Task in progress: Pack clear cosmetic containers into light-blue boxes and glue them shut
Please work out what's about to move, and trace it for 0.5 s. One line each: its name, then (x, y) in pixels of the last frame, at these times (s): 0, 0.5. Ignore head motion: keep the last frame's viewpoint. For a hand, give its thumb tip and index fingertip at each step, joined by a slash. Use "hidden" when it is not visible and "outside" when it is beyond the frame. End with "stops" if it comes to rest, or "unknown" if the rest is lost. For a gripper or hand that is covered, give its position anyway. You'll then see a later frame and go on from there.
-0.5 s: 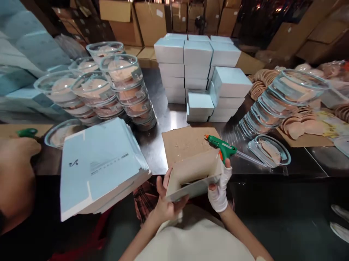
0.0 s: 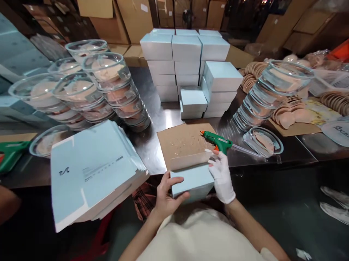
left hand: (186, 194)/(180, 181) (175, 172)/(172, 167)
right hand: (213, 162)/(215, 153) (220, 150)/(223, 153)

